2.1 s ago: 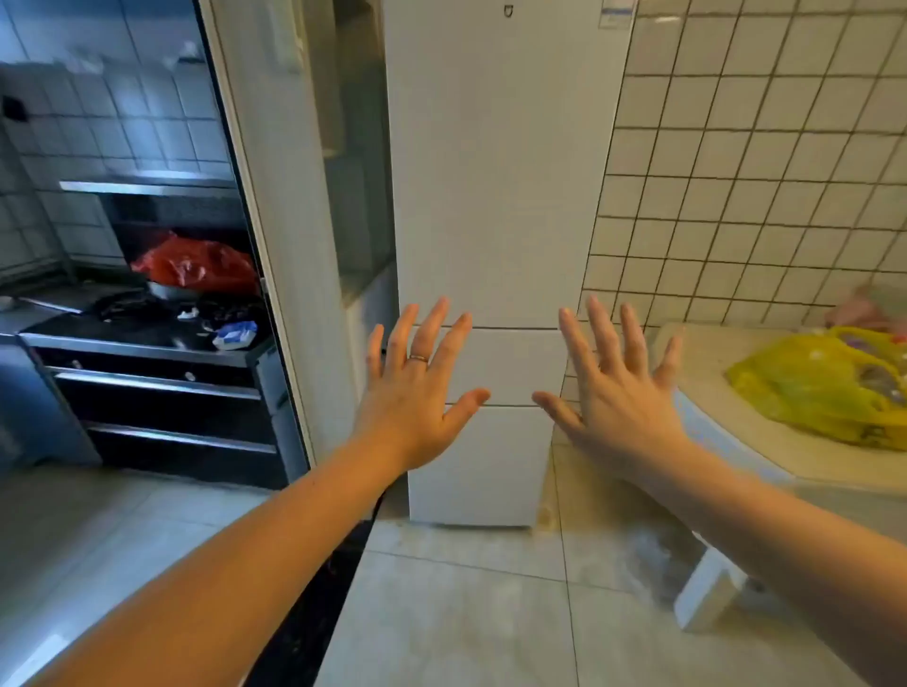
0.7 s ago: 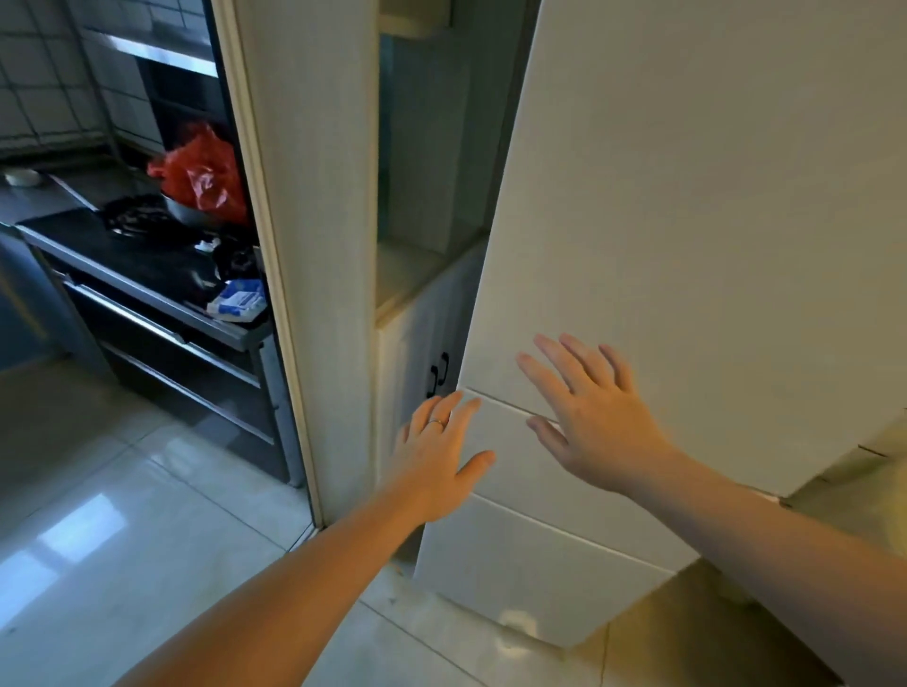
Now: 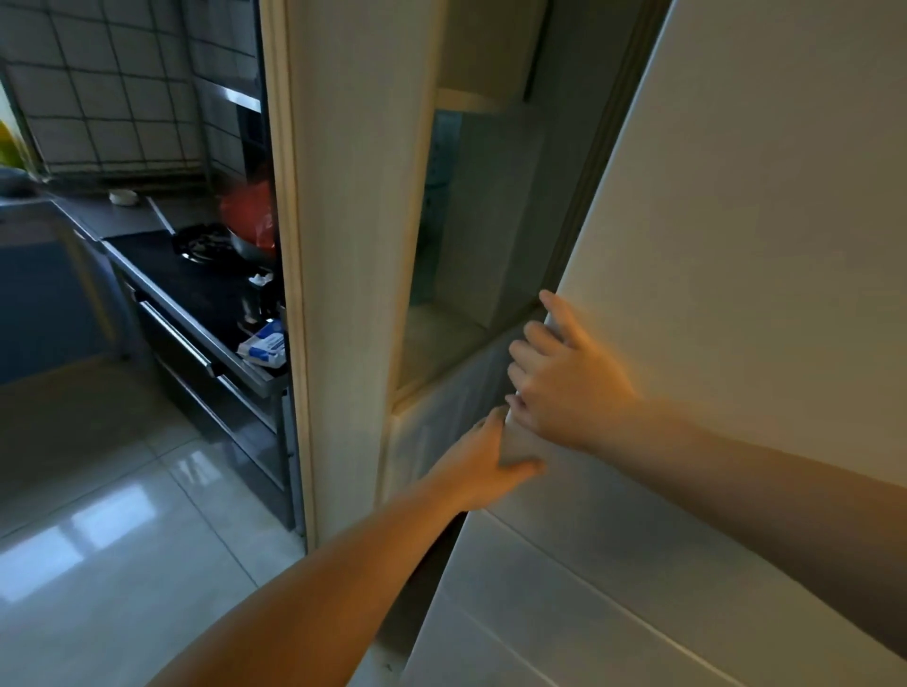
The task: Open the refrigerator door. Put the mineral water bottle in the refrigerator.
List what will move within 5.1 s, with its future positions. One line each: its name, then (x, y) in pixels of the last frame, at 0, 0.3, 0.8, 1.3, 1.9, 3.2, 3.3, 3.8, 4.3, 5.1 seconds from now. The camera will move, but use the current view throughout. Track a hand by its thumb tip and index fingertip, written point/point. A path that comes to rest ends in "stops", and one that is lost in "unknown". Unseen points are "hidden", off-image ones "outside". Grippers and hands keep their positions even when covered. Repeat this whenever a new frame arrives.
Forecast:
white upper refrigerator door: (751, 297) (753, 301) (747, 345) (770, 380) (789, 488) outside outside outside outside outside
left hand: (546, 462)/(511, 403) (550, 462)/(515, 415) (529, 494)/(500, 454) (505, 579)/(480, 530) outside unknown
right hand: (514, 390)/(544, 371) (510, 393)/(546, 375) (491, 417)/(533, 400) (525, 540)/(497, 477) outside unknown

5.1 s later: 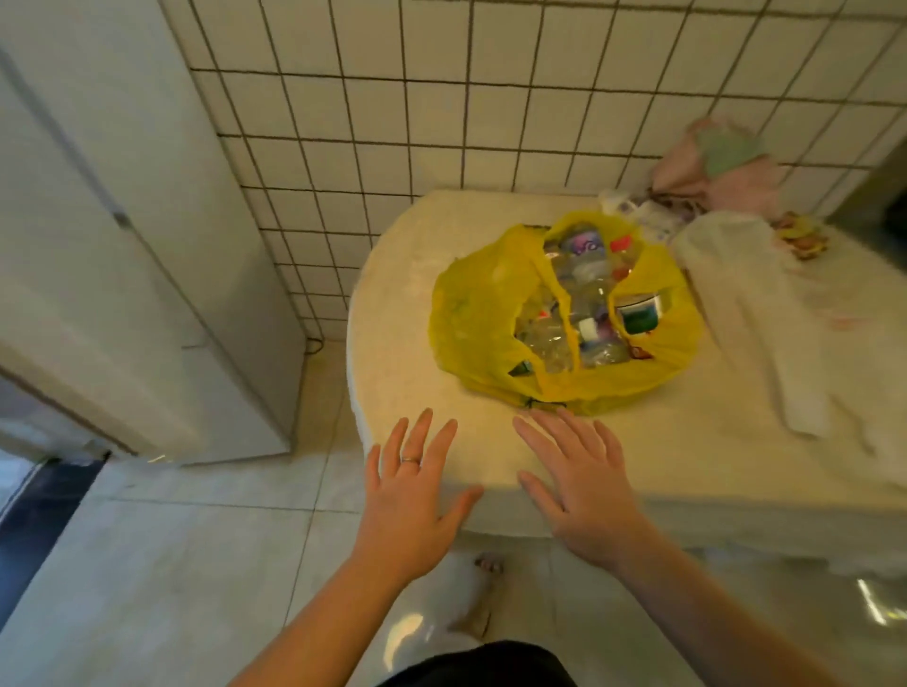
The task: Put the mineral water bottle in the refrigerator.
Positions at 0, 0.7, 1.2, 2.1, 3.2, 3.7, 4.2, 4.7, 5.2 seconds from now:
yellow plastic bag: (560, 314) (547, 327) (564, 330) (571, 317) (571, 317) (571, 317) (571, 317) (571, 317) hidden
green-label water bottle: (530, 365) (530, 365) (530, 365) (532, 364) (474, 296) (473, 360) (476, 594) outside outside
white-capped water bottle with red and white label: hidden hidden (531, 276) (524, 291) (584, 169) (597, 245) (535, 392) outside outside
left hand: (479, 481)/(452, 417) (569, 324)/(581, 297) (465, 292)/(469, 284) (542, 367)/(528, 326) (503, 283)/(472, 265) (477, 311)/(466, 314) (455, 545)/(475, 535) outside outside
right hand: (522, 473)/(518, 425) (607, 328)/(605, 297) (567, 313)/(556, 291) (541, 278)/(498, 274) (594, 179)/(596, 166) (614, 247)/(616, 237) (585, 378)/(565, 365) outside outside

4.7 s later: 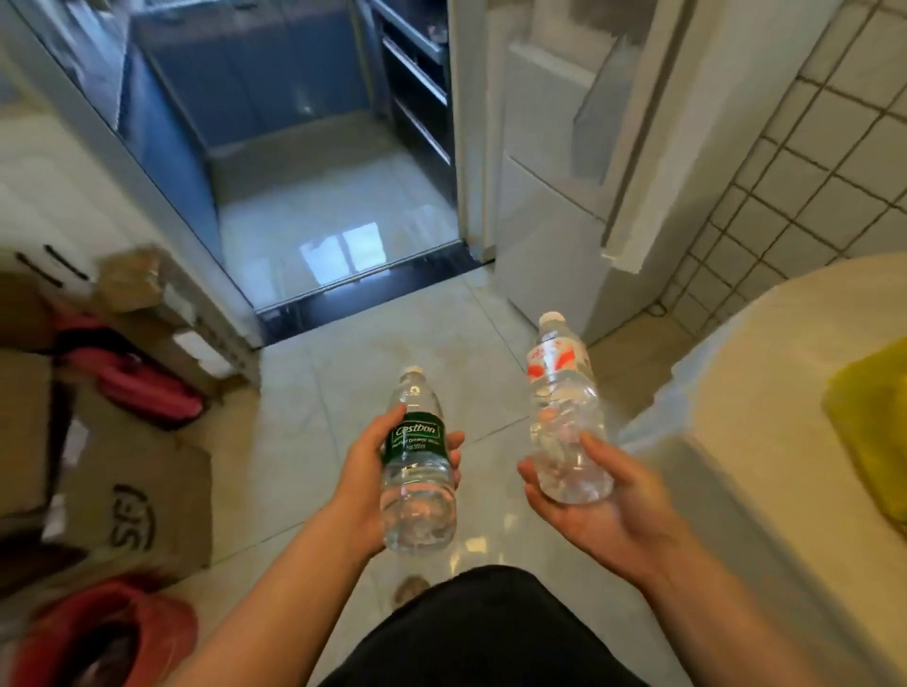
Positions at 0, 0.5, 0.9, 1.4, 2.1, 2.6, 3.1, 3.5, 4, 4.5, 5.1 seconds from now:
green-label water bottle: (417, 460) (246, 340) (267, 199) (374, 93) outside outside outside outside outside outside outside
white-capped water bottle with red and white label: (564, 411) (336, 249) (351, 143) (424, 56) outside outside outside outside outside outside outside
left hand: (413, 406)/(454, 431) (237, 312)/(286, 333) (263, 183)/(292, 205) (373, 77)/(388, 106) outside outside outside outside outside outside outside
right hand: (564, 439)/(537, 432) (303, 305)/(337, 299) (354, 146)/(355, 172) (438, 59)/(428, 89) outside outside outside outside outside outside outside

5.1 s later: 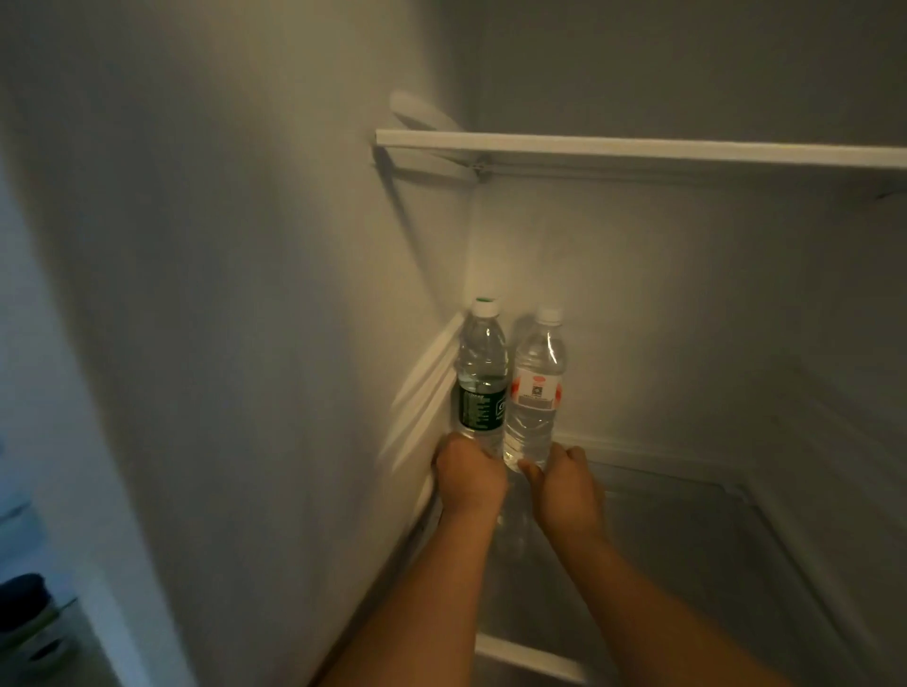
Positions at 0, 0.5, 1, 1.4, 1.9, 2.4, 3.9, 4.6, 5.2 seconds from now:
left hand: (489, 453)/(478, 448) (517, 514)/(514, 479) outside/(523, 630) outside unknown
right hand: (524, 458)/(542, 454) (562, 525)/(576, 482) outside/(621, 674) outside unknown

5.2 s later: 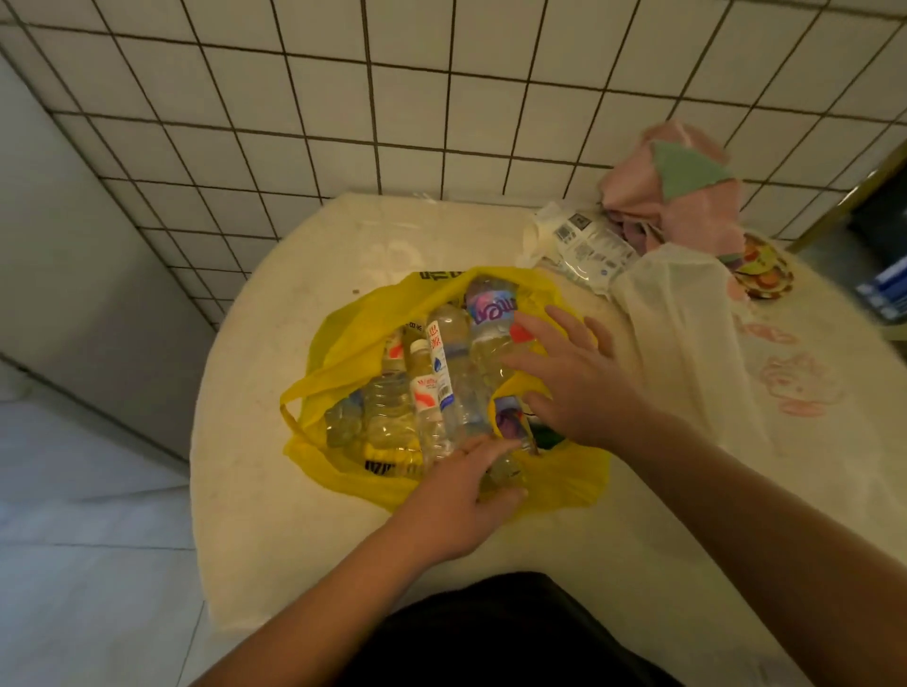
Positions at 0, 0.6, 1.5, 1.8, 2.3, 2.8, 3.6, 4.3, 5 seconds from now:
yellow plastic bag: (446, 390) (471, 399) (493, 405) (493, 405) (493, 405) (493, 405) (493, 405) (493, 405) hidden
red-capped water bottle: (533, 404) (533, 404) (552, 402) (548, 398) (551, 402) (541, 411) (353, 654) outside hidden
white-capped water bottle with red and white label: hidden (582, 347) (579, 359) (565, 357) (574, 360) (621, 357) (518, 515) outside hidden
left hand: (522, 489)/(522, 438) (637, 510)/(632, 466) (590, 419)/(527, 390) (591, 408)/(515, 380) (588, 412)/(517, 371) (579, 414)/(503, 369) (327, 632)/(340, 603) unknown
right hand: (530, 400)/(502, 365) (617, 404)/(603, 393) (590, 359)/(583, 321) (554, 349)/(568, 319) (562, 339)/(583, 306) (633, 339)/(607, 353) (603, 600)/(500, 491) outside unknown

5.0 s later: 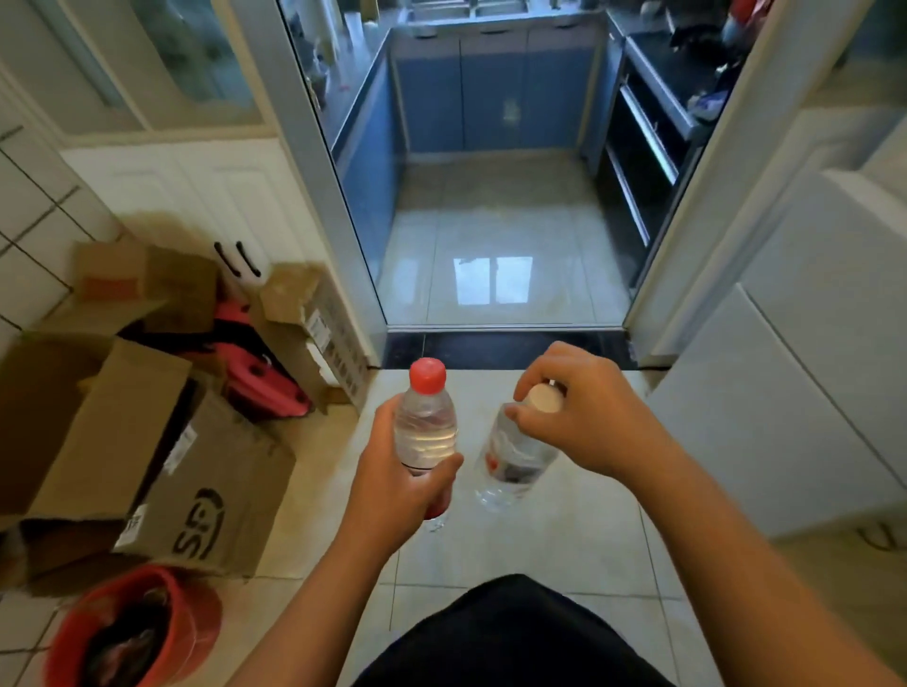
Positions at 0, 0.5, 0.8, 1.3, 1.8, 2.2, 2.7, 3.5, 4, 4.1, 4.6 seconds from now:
red-capped water bottle: (427, 442) (562, 260) (677, 168) outside outside outside outside outside outside outside outside
white-capped water bottle with red and white label: (516, 453) (638, 262) (751, 169) outside outside outside outside outside outside outside outside
left hand: (460, 458)/(428, 405) (587, 280)/(571, 231) (690, 189)/(694, 142) outside outside outside outside outside outside outside outside
right hand: (504, 409)/(514, 397) (644, 235)/(652, 227) (781, 142)/(794, 130) outside outside outside outside outside outside outside outside

